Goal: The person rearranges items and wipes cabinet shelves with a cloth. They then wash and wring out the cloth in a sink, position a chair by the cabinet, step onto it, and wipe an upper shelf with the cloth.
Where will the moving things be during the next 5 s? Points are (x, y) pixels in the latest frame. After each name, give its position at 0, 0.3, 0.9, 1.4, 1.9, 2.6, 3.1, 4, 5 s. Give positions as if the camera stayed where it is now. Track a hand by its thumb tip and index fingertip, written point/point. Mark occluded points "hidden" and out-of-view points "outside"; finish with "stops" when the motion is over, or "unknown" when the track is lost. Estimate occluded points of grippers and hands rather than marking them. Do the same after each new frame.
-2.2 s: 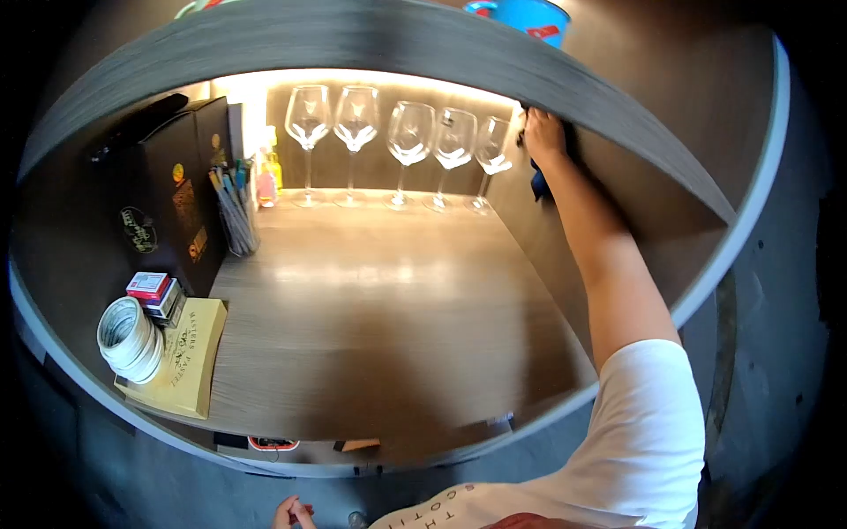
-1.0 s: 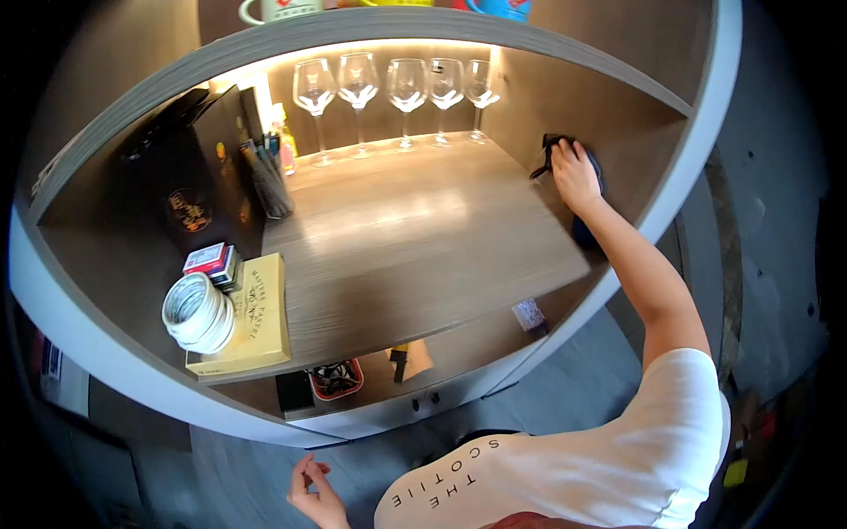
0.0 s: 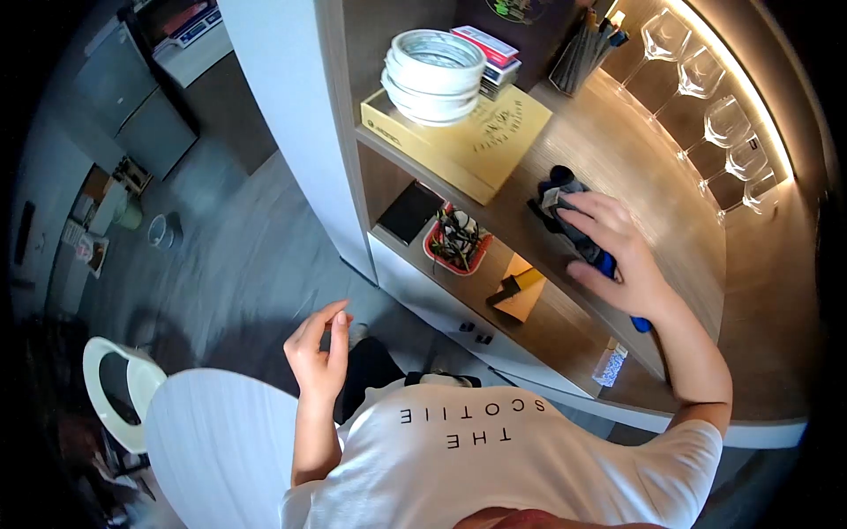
blue and gray cleaning cloth: (578, 231) (536, 201) (693, 378) (432, 248) (340, 300) (369, 289) (404, 276) (504, 365) (541, 366)
small red basket of cables: (458, 239) (458, 239) (458, 239) (458, 239) (458, 239) (458, 239) (460, 242) (571, 336) (605, 354)
left hand: (340, 313)/(341, 305) (270, 232)/(277, 227) (242, 151)/(251, 150) (214, 104)/(219, 104) (214, 82)/(218, 80) (248, 84)/(252, 86) (280, 153)/(280, 156) (283, 156)/(281, 154) (280, 162)/(288, 149)
right hand: (579, 264)/(568, 216) (511, 248)/(523, 197) (699, 349)/(699, 364) (466, 237)/(478, 241) (364, 289)/(368, 300) (415, 284)/(407, 289) (447, 256)/(439, 266) (555, 350)/(544, 353) (568, 384)/(583, 395)

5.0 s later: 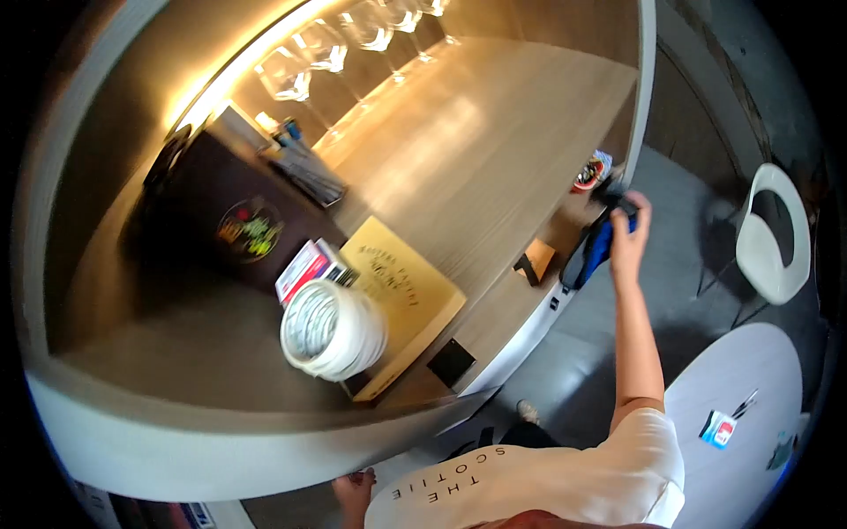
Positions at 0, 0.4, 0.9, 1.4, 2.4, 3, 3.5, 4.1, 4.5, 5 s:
blue and gray cleaning cloth: (598, 238) (517, 208) (353, 418) (315, 458) (241, 358) (214, 305) (190, 259) (209, 258) (216, 258) (207, 261)
left hand: (370, 471)/(358, 462) (363, 480)/(362, 475) outside/(237, 528) outside/(165, 524) (123, 398)/(124, 390) (122, 334)/(125, 328) (138, 305)/(141, 303) (162, 282)/(164, 282) (201, 258)/(207, 260) (210, 258)/(212, 260)
right hand: (616, 211)/(625, 194) (531, 197)/(534, 177) (470, 463)/(484, 463) (302, 458)/(309, 454) (231, 353)/(237, 353) (207, 296)/(213, 297) (186, 256)/(189, 253) (210, 256)/(213, 255) (224, 257)/(227, 251) (200, 261)/(202, 259)

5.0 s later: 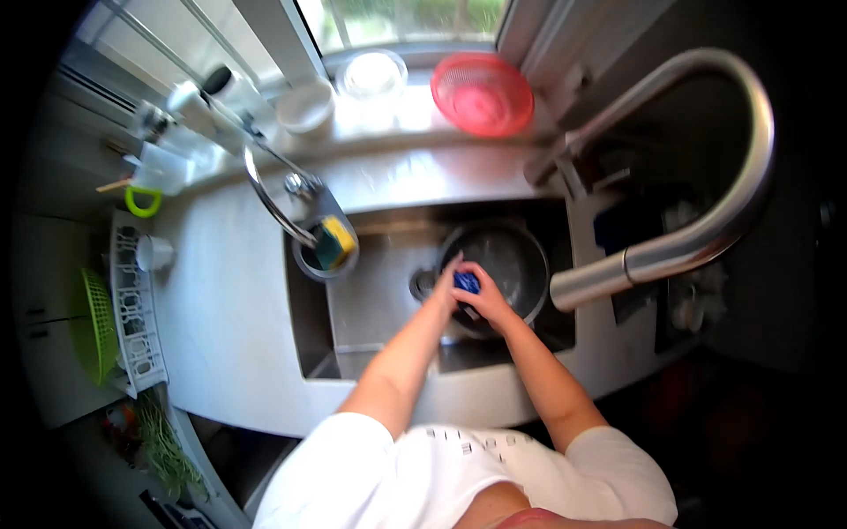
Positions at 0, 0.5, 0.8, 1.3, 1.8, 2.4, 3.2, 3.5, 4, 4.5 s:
blue and gray cleaning cloth: (466, 286) (484, 282) (480, 289) (460, 306) (479, 288) (474, 305) (481, 349) (482, 318) (499, 308) (488, 334)
left hand: (460, 254)/(470, 270) (465, 267)/(459, 270) (463, 278)/(445, 277) (454, 269)/(473, 280) (463, 279)/(444, 278) (471, 309)/(468, 280) (513, 403)/(544, 382) (498, 308)/(487, 307) (509, 274)/(533, 287) (513, 338)/(517, 343)
right hand: (454, 292)/(458, 272) (494, 258)/(501, 255) (502, 273)/(505, 251) (430, 327)/(435, 314) (494, 268)/(501, 256) (488, 299)/(480, 296) (526, 308)/(498, 284) (503, 299)/(519, 301) (466, 358)/(473, 363) (437, 368)/(440, 365)

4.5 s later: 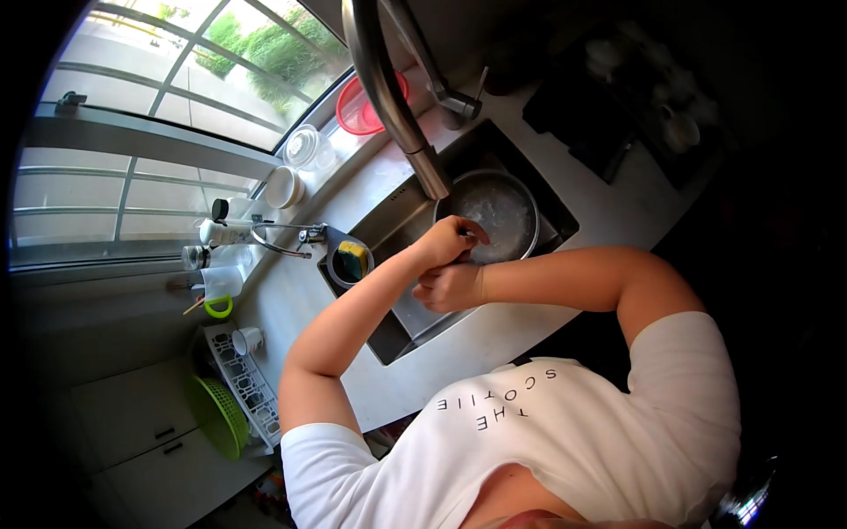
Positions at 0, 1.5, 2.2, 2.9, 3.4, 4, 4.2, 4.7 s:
blue and gray cleaning cloth: (461, 251) (432, 266) (441, 265) (581, 415) (659, 519) outside outside outside
left hand: (474, 242)/(484, 245) (445, 248)/(456, 243) (434, 222)/(441, 224) (584, 427)/(589, 418) (661, 524)/(670, 520) outside outside outside
right hand: (437, 295)/(435, 291) (420, 326)/(424, 322) (451, 291)/(446, 273) (617, 430)/(614, 413) outside/(660, 524) outside outside outside

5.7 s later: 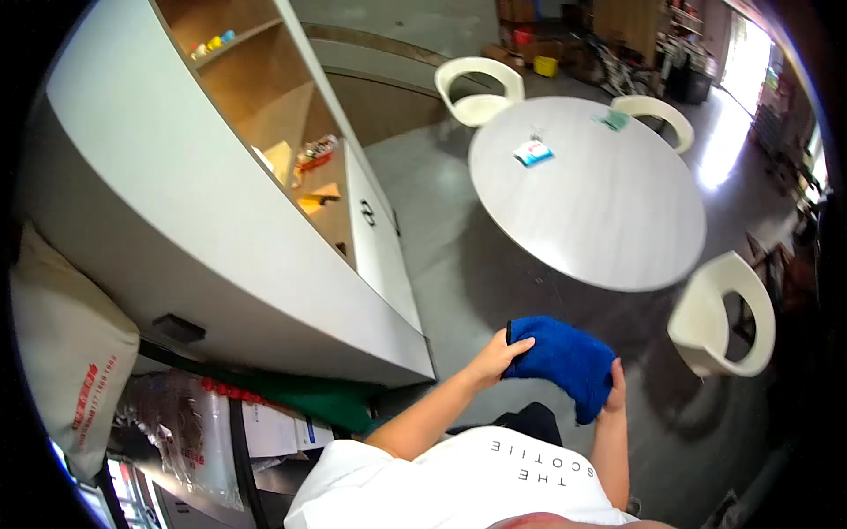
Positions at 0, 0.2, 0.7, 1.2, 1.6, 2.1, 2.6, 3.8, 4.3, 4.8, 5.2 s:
blue and gray cleaning cloth: (562, 360) (522, 288) (449, 203) (322, 103) (288, 140) (294, 121) (294, 104) stops
white plastic armchair: (479, 95) (479, 95) (479, 95) (479, 95) (479, 95) (479, 95) (479, 95) (479, 95) (470, 92) (467, 95) (462, 96)
left hand: (536, 340)/(541, 328) (486, 263)/(492, 262) (414, 182)/(410, 193) (293, 100)/(286, 112) (288, 100)/(272, 115) (313, 92)/(305, 96) (334, 91)/(333, 96) (452, 50)/(455, 47) (462, 53)/(461, 52) (442, 97)/(426, 102) (436, 110)/(433, 113)
right hand: (610, 359)/(587, 349) (569, 293)/(564, 282) (488, 166)/(482, 160) (324, 62)/(316, 72) (281, 131)/(265, 136) (294, 107)/(279, 111) (333, 87)/(328, 84) (508, 106)/(510, 109) (505, 81)/(512, 78) (495, 82)/(496, 85) (489, 78)/(489, 79)

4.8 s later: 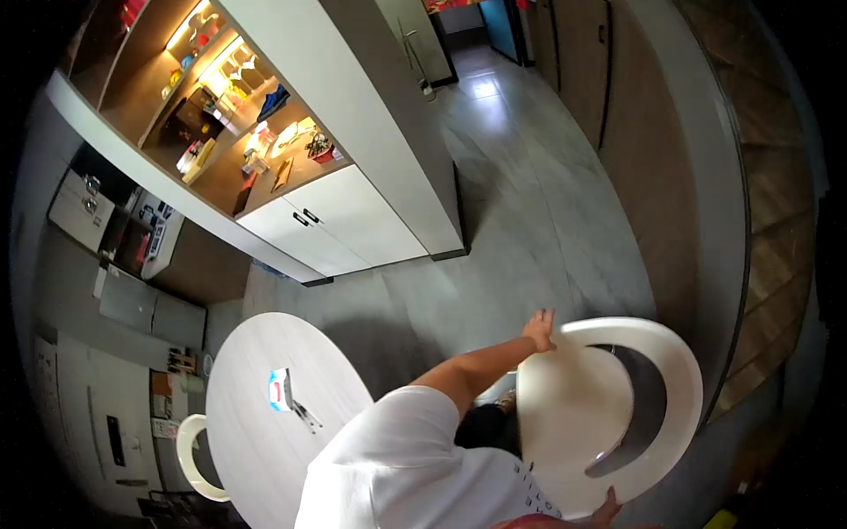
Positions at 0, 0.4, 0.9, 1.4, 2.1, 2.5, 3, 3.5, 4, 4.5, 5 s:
white plastic armchair: (596, 413) (596, 404) (520, 314) (438, 275) (394, 283) (380, 281) stops
left hand: (556, 352)/(553, 310) (555, 334)/(559, 326) (425, 328)/(420, 320) (377, 339)/(372, 338) (371, 353)/(374, 365) (372, 352)/(371, 364) (354, 341)/(367, 361) (354, 343)/(356, 363) (349, 336)/(360, 353) (353, 341)/(362, 358) (358, 351)/(366, 365)
right hand: (608, 487)/(613, 485) (614, 479)/(623, 478) (604, 329)/(615, 321) (497, 218)/(500, 210) (403, 213)/(403, 208) (374, 212)/(373, 208) (377, 211)/(357, 203) (379, 211)/(369, 211) (381, 212)/(372, 212) (389, 209)/(368, 211) (375, 211)/(364, 210)

